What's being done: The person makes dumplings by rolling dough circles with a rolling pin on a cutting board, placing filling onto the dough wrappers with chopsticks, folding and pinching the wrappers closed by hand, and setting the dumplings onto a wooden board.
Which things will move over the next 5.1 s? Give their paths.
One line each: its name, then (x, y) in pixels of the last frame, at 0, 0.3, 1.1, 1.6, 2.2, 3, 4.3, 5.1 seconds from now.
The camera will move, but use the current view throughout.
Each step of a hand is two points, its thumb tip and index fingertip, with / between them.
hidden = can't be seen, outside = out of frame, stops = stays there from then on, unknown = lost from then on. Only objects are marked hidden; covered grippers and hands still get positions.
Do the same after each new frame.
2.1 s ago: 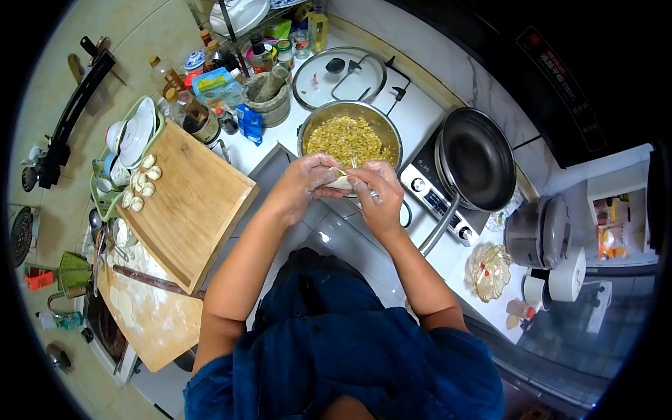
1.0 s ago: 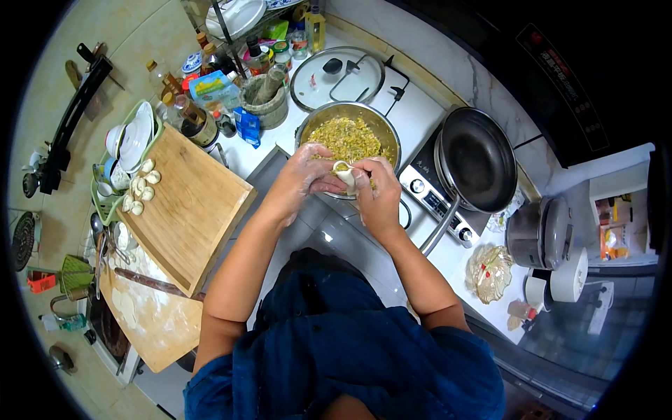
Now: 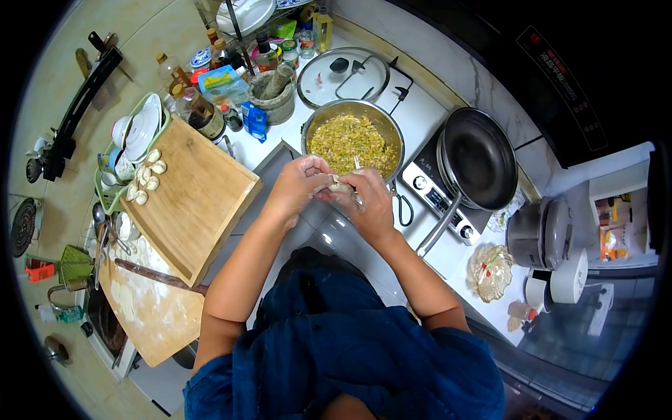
white dumpling: (339, 186) (336, 179) (331, 180) (333, 182) (331, 189) (327, 192) (336, 196) (311, 239)
left hand: (331, 177)/(330, 173) (322, 167)/(331, 163) (339, 192)/(341, 172) (341, 194)/(344, 174) (338, 202)/(343, 183) (332, 204)/(334, 182) (344, 208)/(343, 194) (303, 241)/(303, 229)
right hand: (340, 190)/(346, 181) (345, 185)/(349, 178) (341, 184)/(340, 172) (345, 186)/(344, 174) (338, 192)/(342, 180) (333, 199)/(336, 187) (339, 195)/(341, 180) (318, 244)/(311, 228)

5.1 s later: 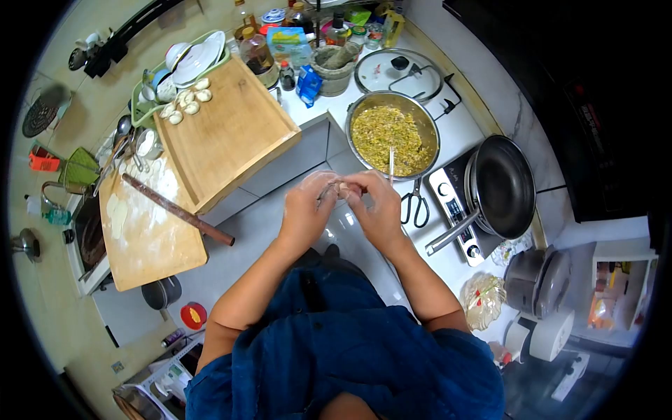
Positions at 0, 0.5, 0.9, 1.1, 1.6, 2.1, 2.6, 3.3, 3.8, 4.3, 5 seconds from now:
white dumpling: (341, 189) (247, 204) (165, 245) (143, 256) (132, 243) (138, 221) (163, 178) (181, 122) (173, 131) (181, 129) (181, 129)
left hand: (332, 189)/(336, 178) (230, 206)/(233, 195) (151, 251)/(150, 243) (133, 262)/(130, 254) (122, 248)/(121, 243) (125, 243)/(120, 235) (118, 235)/(120, 233) (118, 210)/(118, 209) (116, 208)/(117, 209) (119, 212)/(118, 214) (113, 206)/(114, 204)
right hand: (346, 195)/(346, 176) (249, 206)/(247, 200) (157, 252)/(151, 248) (135, 259)/(129, 256) (125, 247)/(116, 246) (130, 218)/(128, 215) (157, 180)/(158, 179) (174, 120)/(174, 117) (167, 128)/(166, 126) (157, 133)/(155, 125) (138, 186)/(132, 177)

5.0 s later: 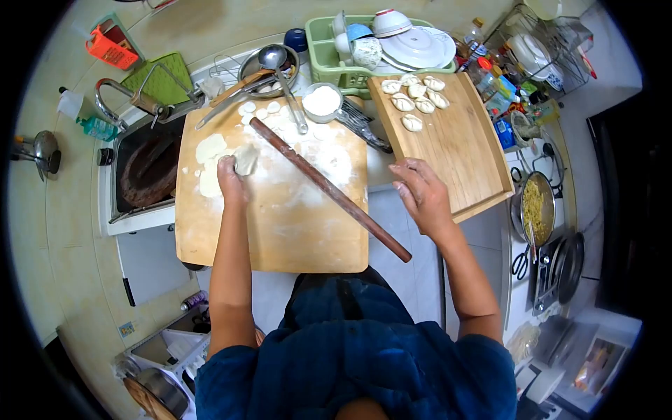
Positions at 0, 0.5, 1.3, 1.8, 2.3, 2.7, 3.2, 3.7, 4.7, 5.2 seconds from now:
dumpling wrapper dough: (245, 160) (303, 156) (487, 239) (524, 230) (530, 217) (531, 206) (527, 204) (531, 200) (540, 203) (540, 204)
pair of white chopsticks: (531, 239) (531, 239) (537, 239) (565, 236) (560, 234) (561, 235) (560, 234) (562, 236) (577, 239) (584, 239)
left hand: (233, 157)/(234, 155) (296, 147)/(301, 138) (495, 223)/(493, 222) (531, 216)/(528, 218) (538, 204)/(534, 207) (537, 194)/(536, 197) (532, 192)/(532, 193) (534, 188)/(537, 191) (541, 190)/(548, 194) (542, 191)/(548, 196)
right hand: (399, 185)/(397, 170) (459, 234)/(462, 224) (538, 242)/(539, 241) (573, 233)/(563, 236) (568, 230)/(559, 233) (570, 241)/(564, 240) (564, 230)/(556, 232) (566, 240)/(560, 239) (578, 249)/(570, 248) (584, 251)/(574, 249)

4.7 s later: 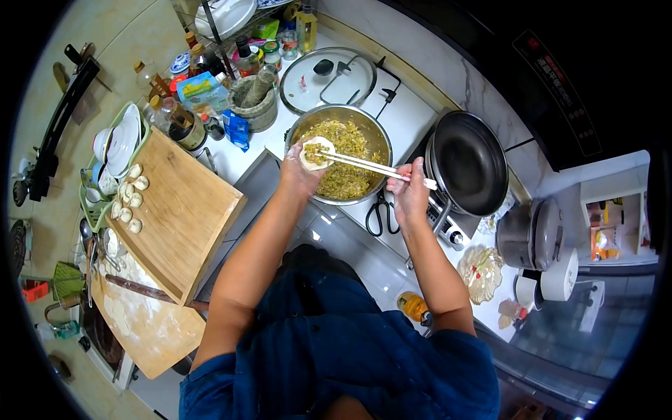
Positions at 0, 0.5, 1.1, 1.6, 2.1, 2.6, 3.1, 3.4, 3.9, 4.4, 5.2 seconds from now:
dumpling wrapper dough: (317, 153) (314, 157) (318, 160) (324, 163) (324, 163) (324, 164) (326, 166) (326, 167) (329, 167) (331, 169) (337, 164)
pair of white chopsticks: (376, 168) (377, 166) (355, 190) (347, 204) stops
left hand: (296, 144)/(314, 136) (294, 146)/(312, 140) (295, 150)/(313, 141) (304, 150)/(321, 144) (304, 150)/(321, 144) (305, 152)/(321, 145) (304, 153)/(323, 146) (306, 155)/(323, 148) (324, 159)/(334, 152) (320, 155)/(338, 149) (329, 170)/(330, 155)
right hand: (422, 160)/(402, 173) (431, 159)/(405, 171) (357, 189)/(351, 181) (346, 180)/(343, 172) (348, 179)/(346, 175) (345, 181)/(342, 173) (338, 185)/(336, 179) (338, 186)/(339, 182) (344, 171)/(346, 167) (344, 166)/(343, 156) (352, 177)/(358, 157)

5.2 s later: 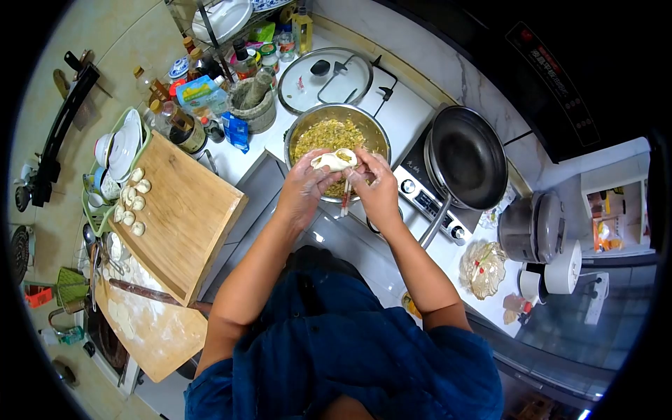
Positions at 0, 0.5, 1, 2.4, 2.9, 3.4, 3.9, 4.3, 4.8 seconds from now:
dumpling wrapper dough: (335, 161) (336, 163) (334, 166) (335, 171) (337, 173) (335, 177) (333, 180) (336, 179) (337, 175)
left hand: (327, 166)/(328, 152) (330, 168)/(331, 155) (331, 169)/(332, 156) (335, 175)/(335, 161) (335, 178)/(335, 164) (335, 180)/(337, 165) (337, 190)/(333, 158) (335, 189)/(332, 158) (337, 186)/(342, 170)
right hand: (350, 172)/(355, 153) (360, 169)/(359, 161) (353, 176)/(355, 168) (355, 173)/(355, 167) (357, 173)/(358, 167) (353, 175)/(355, 166) (348, 184)/(349, 170) (348, 183)/(348, 170) (346, 176)/(343, 167)

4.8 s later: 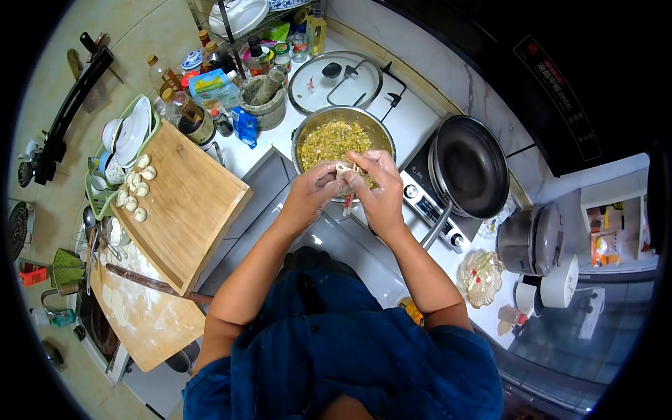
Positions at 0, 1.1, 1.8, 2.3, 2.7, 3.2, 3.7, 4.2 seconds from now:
dumpling wrapper dough: (344, 172) (325, 182) (249, 255) (171, 331) (145, 353) (123, 324) (131, 260) (126, 256)
left hand: (344, 183)/(349, 168) (320, 180)/(319, 170) (253, 253)/(239, 239) (165, 329)/(168, 322) (142, 354)/(138, 348) (121, 325)/(120, 323) (119, 311)/(120, 310) (117, 303)/(116, 305)
right hand: (353, 173)/(351, 164) (346, 184)/(345, 179) (261, 242)/(256, 238) (174, 331)/(170, 329) (145, 350)/(137, 347) (120, 321)/(118, 320) (133, 263)/(135, 263) (129, 260)/(129, 259)

